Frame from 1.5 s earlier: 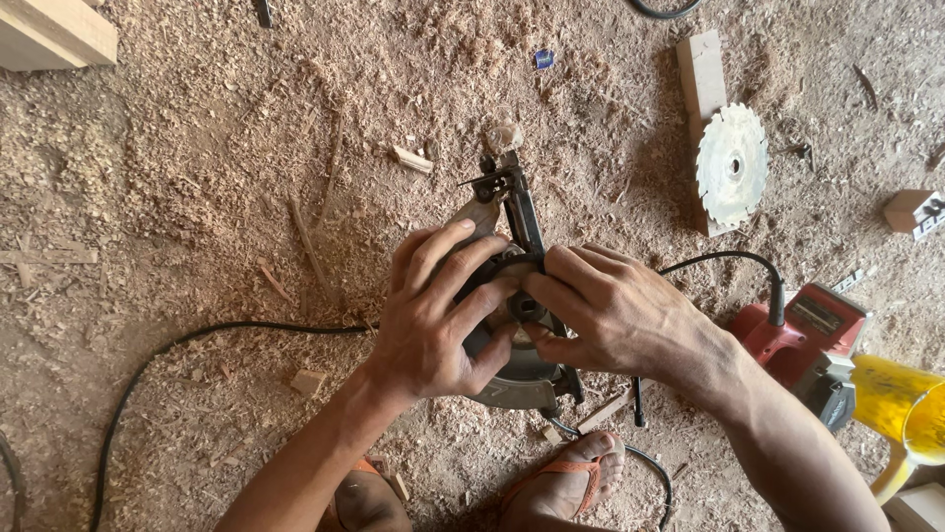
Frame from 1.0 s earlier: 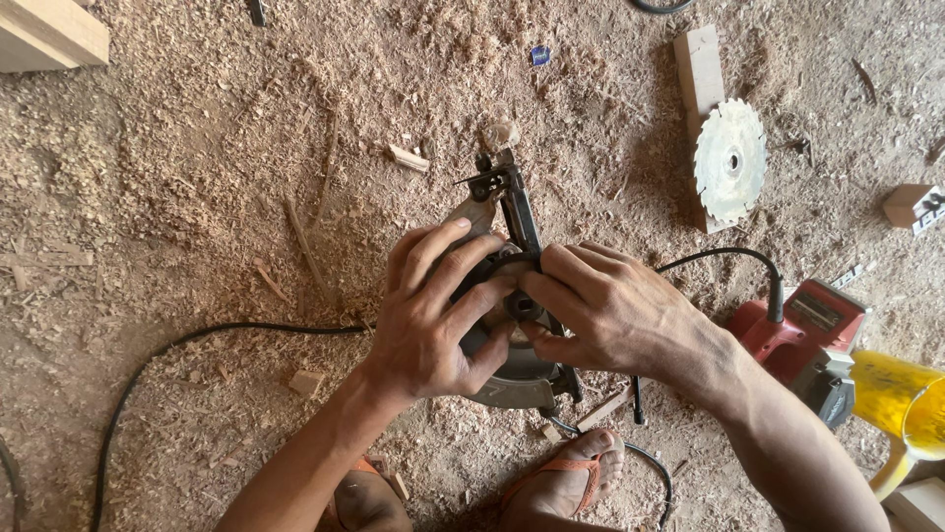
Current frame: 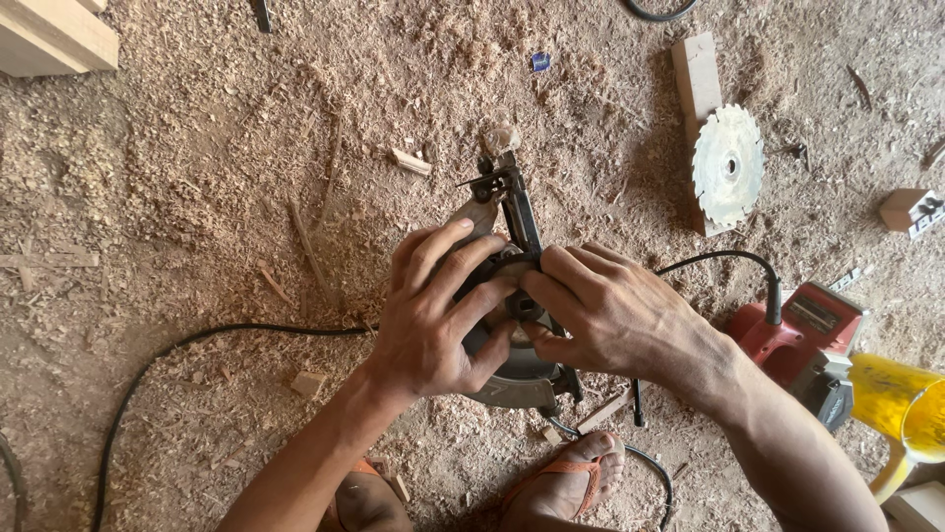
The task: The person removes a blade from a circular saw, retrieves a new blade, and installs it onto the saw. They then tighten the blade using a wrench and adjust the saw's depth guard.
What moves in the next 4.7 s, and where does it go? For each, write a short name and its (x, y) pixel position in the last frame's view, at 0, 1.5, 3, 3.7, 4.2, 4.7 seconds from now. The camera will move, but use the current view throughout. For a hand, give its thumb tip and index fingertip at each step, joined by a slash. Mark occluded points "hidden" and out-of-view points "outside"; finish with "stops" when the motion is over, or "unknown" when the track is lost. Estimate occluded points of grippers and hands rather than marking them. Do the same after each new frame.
circular saw: (502, 318) (517, 338) (510, 347) (488, 362) stops
small beige grinding disc: (509, 318) (532, 313) (521, 319) (501, 324) stops
black flange washer: (526, 306) (536, 313) (525, 321) (507, 330) (505, 330) hidden
small dark blade bolt: (799, 152) (799, 152) (637, 318) (497, 352) hidden hidden
left hand: (515, 322)/(511, 279) (518, 325)/(506, 262) (510, 334)/(498, 261) (491, 316)/(485, 261) stops
right hand: (521, 335)/(529, 287) (808, 213)/(800, 204) (655, 299)/(649, 278) (524, 325)/(522, 311) (514, 322)/(519, 304) (513, 318)/(519, 307)

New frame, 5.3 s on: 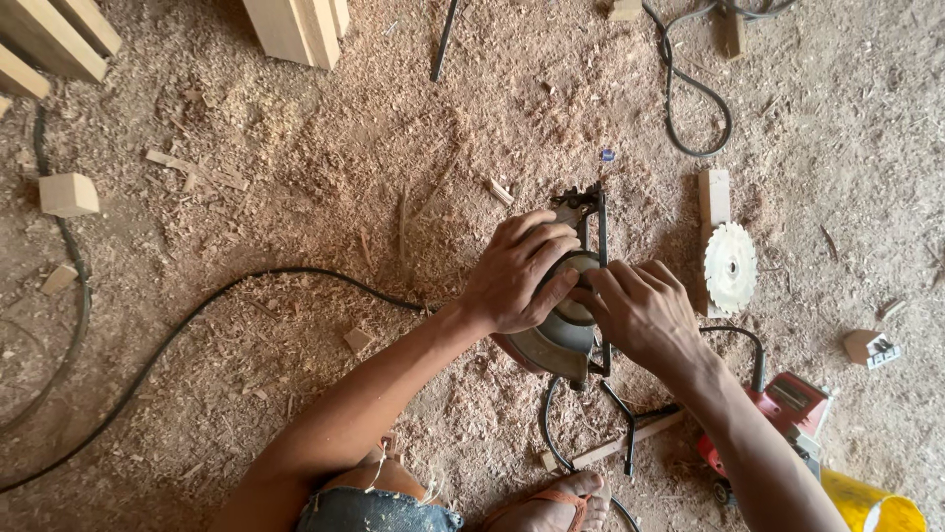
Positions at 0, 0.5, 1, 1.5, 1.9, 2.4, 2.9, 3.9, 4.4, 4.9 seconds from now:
left hand: (575, 274)/(575, 242) (575, 274)/(575, 242) (574, 275)/(575, 242) (575, 274)/(576, 241) (575, 274)/(575, 241) (574, 273)/(576, 243) (573, 273)/(575, 242) (572, 270)/(572, 243) (529, 242)/(533, 223) (577, 300)/(575, 264)
right hand: (578, 295)/(591, 283) (575, 293)/(585, 282) (581, 291)/(590, 283) (590, 286)/(589, 280) (579, 286)/(590, 279) (587, 289)/(587, 284) (595, 286)/(591, 281) (598, 291)/(600, 282) (659, 292)/(655, 287) (648, 340)/(645, 337)

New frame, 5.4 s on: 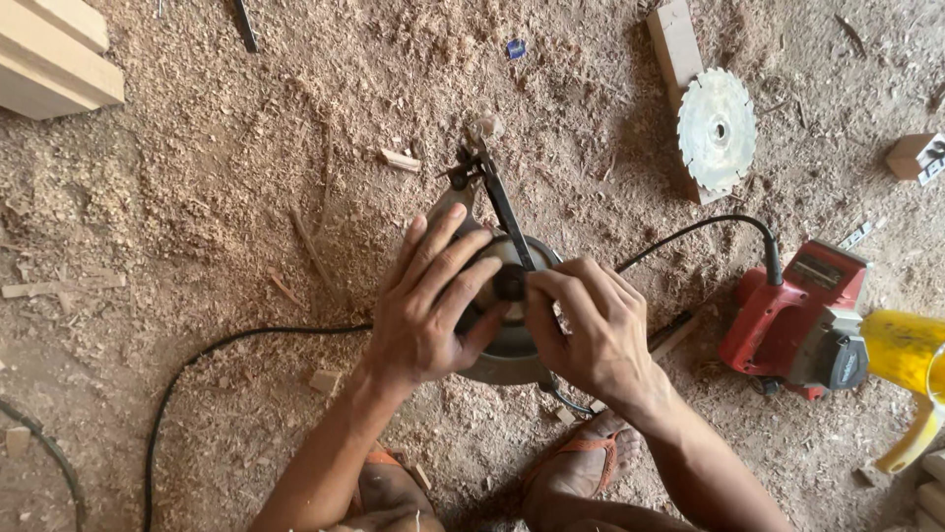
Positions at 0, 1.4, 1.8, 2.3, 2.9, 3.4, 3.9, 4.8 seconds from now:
left hand: (505, 301)/(494, 259) (502, 302)/(495, 256) (509, 303)/(503, 260) (511, 303)/(506, 261) (507, 303)/(502, 264) (513, 301)/(505, 263) (514, 301)/(505, 257) (524, 302)/(513, 263)
right hand: (539, 291)/(541, 278) (519, 298)/(525, 285) (514, 296)/(522, 275) (529, 304)/(520, 273) (556, 289)/(559, 281) stops

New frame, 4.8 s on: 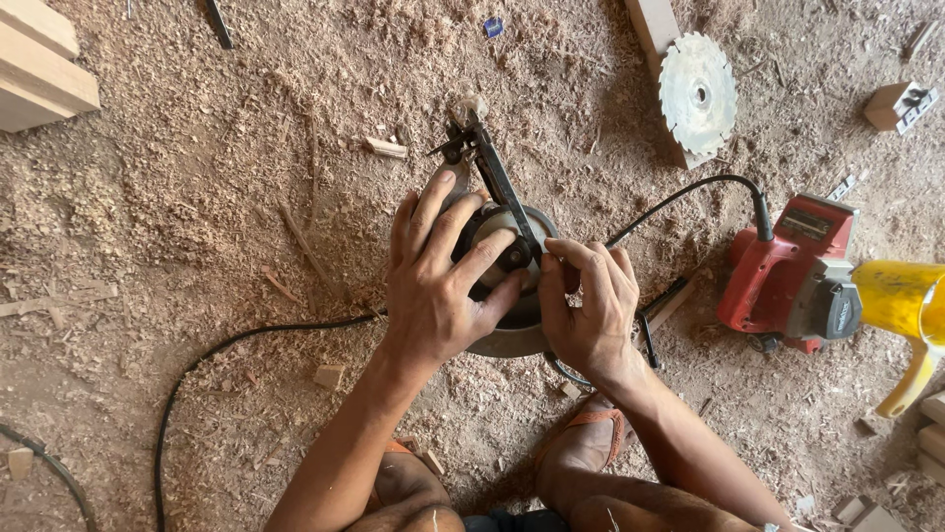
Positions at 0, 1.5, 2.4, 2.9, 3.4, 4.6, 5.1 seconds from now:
right hand: (548, 257)/(551, 244) (548, 260)/(552, 245) (549, 261)/(555, 248) (547, 261)/(552, 250) (523, 272)/(526, 250) stops

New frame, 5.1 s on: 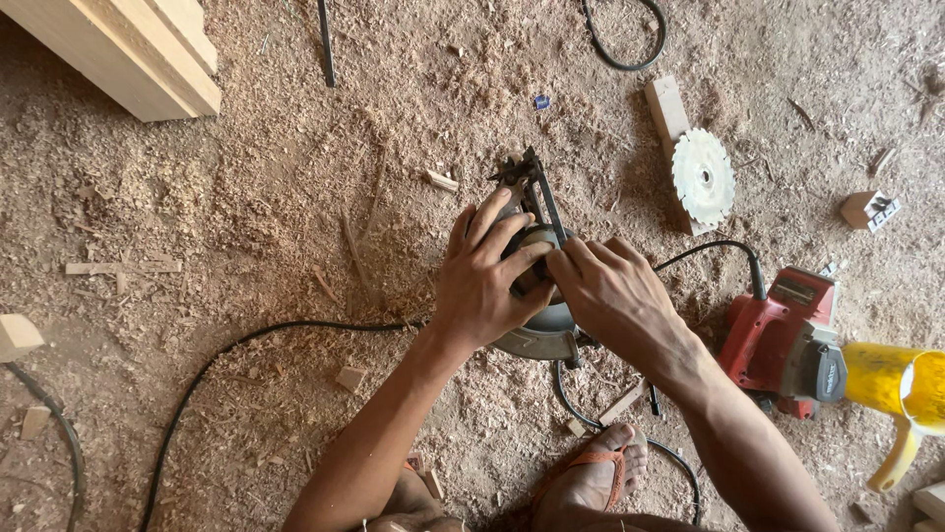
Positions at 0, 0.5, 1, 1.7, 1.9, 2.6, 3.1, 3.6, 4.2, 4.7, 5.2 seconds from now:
left hand: (551, 280)/(539, 247) (550, 280)/(539, 248) (549, 278)/(538, 249) (551, 281)/(538, 248) (552, 281)/(538, 248) (550, 283)/(538, 245) (548, 285)/(540, 240) (536, 271)/(528, 222) (486, 288)/(489, 265) (372, 402)/(388, 391) (352, 441)/(357, 439)
right hand: (559, 276)/(559, 262) (556, 276)/(559, 261) (556, 276)/(559, 264) (567, 274)/(558, 258) (569, 277)/(559, 257) (562, 277)/(556, 258) (555, 272)/(563, 264) (571, 310)/(587, 309) stops

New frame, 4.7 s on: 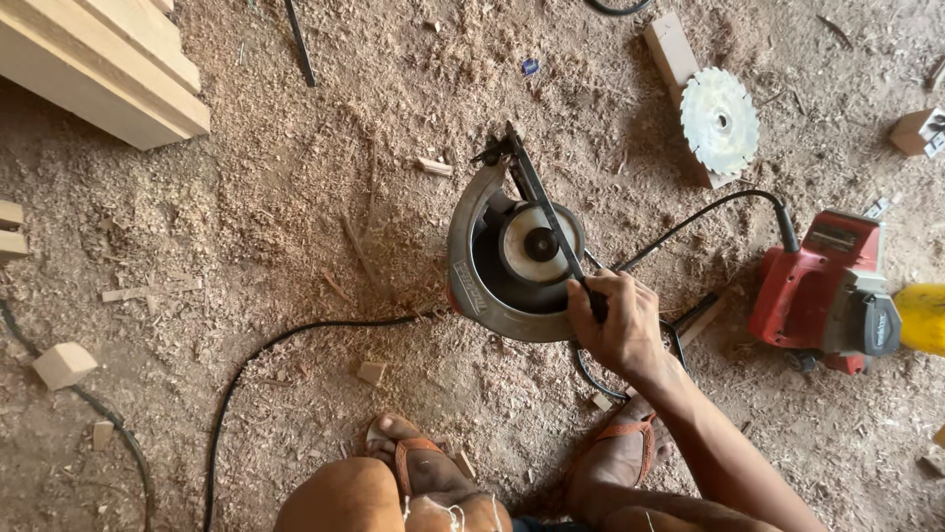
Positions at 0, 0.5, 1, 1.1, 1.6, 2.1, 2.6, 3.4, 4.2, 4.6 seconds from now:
circular saw: (517, 259) (516, 262) (528, 264) (535, 265) (534, 268) (534, 265) (540, 262) (523, 260) stops
small beige grinding disc: (537, 244) (536, 247) (549, 251) (556, 252) (555, 258) (555, 256) (561, 253) (541, 248) stops
black flange washer: (540, 244) (539, 247) (552, 250) (557, 252) (558, 259) (558, 257) (563, 254) (545, 249) stops
small dark blade bolt: (543, 245) (542, 248) (554, 252) (560, 254) (560, 261) (560, 260) (565, 256) hidden hidden hidden
left hand: (388, 397)/(404, 384) (383, 431)/(386, 430) (390, 315)/(399, 299) (441, 276)/(448, 229) (540, 288)/(523, 224) (538, 278)/(525, 231) (536, 264)/(528, 235) (520, 256)/(509, 222) (530, 272)/(507, 219) (535, 281)/(512, 225)
right hand: (571, 287)/(589, 289) (569, 290)/(588, 290) (582, 296)/(604, 291) (588, 298)/(611, 291) (594, 302)/(616, 294) (593, 299)/(620, 291) (595, 293)/(621, 273) (562, 265)/(542, 220) stops

